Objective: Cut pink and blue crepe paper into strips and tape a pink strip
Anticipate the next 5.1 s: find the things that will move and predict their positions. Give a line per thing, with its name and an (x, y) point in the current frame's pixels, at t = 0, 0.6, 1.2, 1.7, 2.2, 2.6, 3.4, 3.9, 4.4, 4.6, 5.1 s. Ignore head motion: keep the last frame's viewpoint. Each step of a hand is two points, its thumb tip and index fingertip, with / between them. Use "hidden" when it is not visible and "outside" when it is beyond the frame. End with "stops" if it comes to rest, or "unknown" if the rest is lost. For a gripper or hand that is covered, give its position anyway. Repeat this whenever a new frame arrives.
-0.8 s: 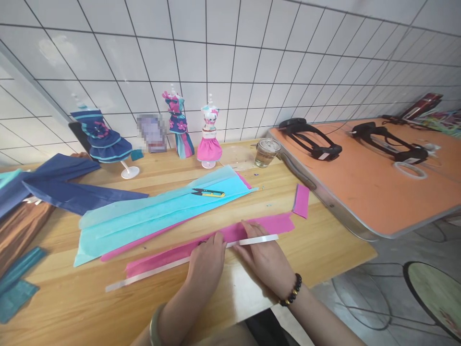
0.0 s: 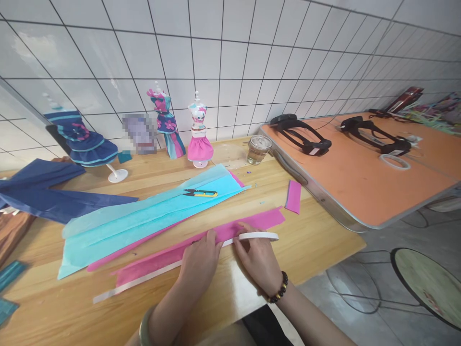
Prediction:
white tape roll: (259, 235) (260, 235) (259, 234) (262, 233) (268, 230) (268, 230) (277, 226) (283, 222) (287, 222) (291, 223) (294, 223)
left hand: (218, 242)/(213, 243) (219, 242)/(214, 240) (220, 240)/(214, 239) (225, 239)/(215, 237) (225, 238)/(215, 238) (236, 234)/(236, 234) (244, 231)/(239, 234) (249, 230)/(239, 231) (252, 228)/(240, 229) (252, 228)/(242, 229) (263, 223)/(260, 229)
right hand: (239, 238)/(235, 232) (240, 235)/(238, 225) (240, 235)/(237, 225) (242, 234)/(241, 223) (252, 231)/(248, 219) (251, 232)/(248, 220) (261, 229)/(259, 217) (268, 226)/(266, 214) (269, 224)/(269, 215) (272, 225)/(272, 216) (275, 225)/(275, 221)

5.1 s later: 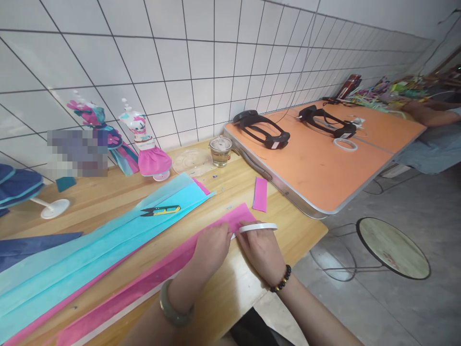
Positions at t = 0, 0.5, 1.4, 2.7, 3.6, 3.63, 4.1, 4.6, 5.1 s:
white tape roll: (258, 227) (263, 220) (265, 225) (269, 227) (268, 221) (267, 220) (269, 218) stops
long pink crepe paper strip: (174, 261) (177, 260) (179, 259) (181, 251) (180, 253) (180, 253) (180, 253) (182, 250) (182, 248)
left hand: (230, 233)/(228, 239) (232, 231)/(228, 234) (230, 235)/(233, 238) (236, 239)/(237, 240) (233, 242)/(240, 232) (233, 242)/(241, 232) (229, 243)/(244, 234) (235, 238)/(245, 229) (235, 239)/(247, 233)
right hand: (240, 233)/(240, 228) (246, 227)/(248, 225) (251, 238)/(247, 232) (253, 234)/(248, 230) (256, 231)/(250, 227) (256, 231)/(250, 227) (255, 228)/(251, 222) stops

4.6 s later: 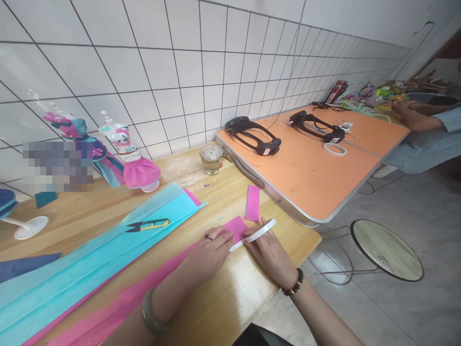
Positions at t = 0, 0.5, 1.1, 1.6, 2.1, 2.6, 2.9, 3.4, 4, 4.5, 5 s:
white tape roll: (261, 231) (260, 228) (260, 228) (264, 222) (267, 219) (271, 219) (272, 218) (274, 223) (273, 215) (273, 223) (270, 225)
long pink crepe paper strip: (169, 270) (169, 268) (170, 267) (171, 266) (171, 266) (171, 266) (170, 269) (168, 281) (171, 274) (164, 288) (159, 300)
left hand: (227, 253)/(237, 242) (226, 254)/(239, 246) (227, 253)/(239, 246) (227, 252)/(238, 247) (227, 252)/(237, 248) (227, 252)/(236, 247) (227, 253)/(237, 247) (209, 273)/(215, 265) (148, 303)/(153, 276) (101, 313)/(111, 282) outside/(83, 317)
right hand: (248, 242)/(244, 237) (248, 239)/(242, 237) (250, 238)/(244, 236) (253, 233)/(252, 232) (255, 231)/(256, 232) (255, 229)/(259, 234) (253, 231)/(260, 233) (258, 235)/(259, 235) (256, 226)/(259, 231) (259, 235)/(251, 225) (202, 290)/(192, 280)

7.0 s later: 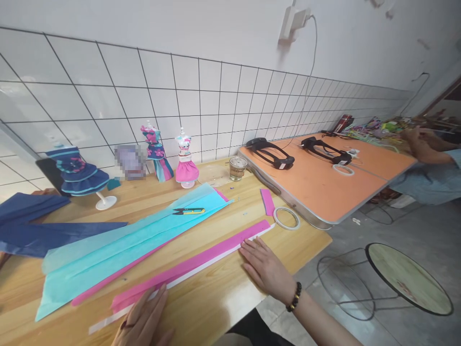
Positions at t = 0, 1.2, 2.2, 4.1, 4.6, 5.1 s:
left hand: (166, 325)/(167, 291) outside/(104, 335) outside/(99, 336) unknown
right hand: (247, 263)/(240, 249) outside/(106, 336) (169, 283)/(168, 268) (236, 242)/(232, 231) (239, 239)/(239, 229) (192, 281)/(181, 273)

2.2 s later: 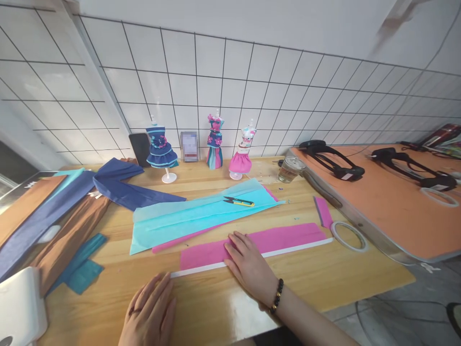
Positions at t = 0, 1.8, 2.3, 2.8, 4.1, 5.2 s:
long pink crepe paper strip: (254, 244) (254, 244) (254, 244) (254, 244) (254, 244) (258, 254)
right hand: (227, 260)/(224, 247) (292, 243)/(287, 231) (292, 241)/(290, 231) (251, 265)/(241, 255) (186, 283)/(183, 279) (190, 278)/(198, 286)

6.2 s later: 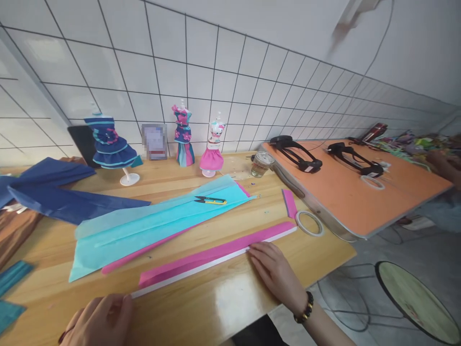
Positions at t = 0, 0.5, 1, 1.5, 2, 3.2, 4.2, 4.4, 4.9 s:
right hand: (256, 260)/(247, 252) (253, 243)/(245, 236) (228, 257)/(223, 255) (216, 260)/(217, 260) (303, 308)/(290, 302) (260, 266)/(256, 238) (207, 309)/(194, 283) (161, 338)/(151, 309) (144, 310)/(144, 327)

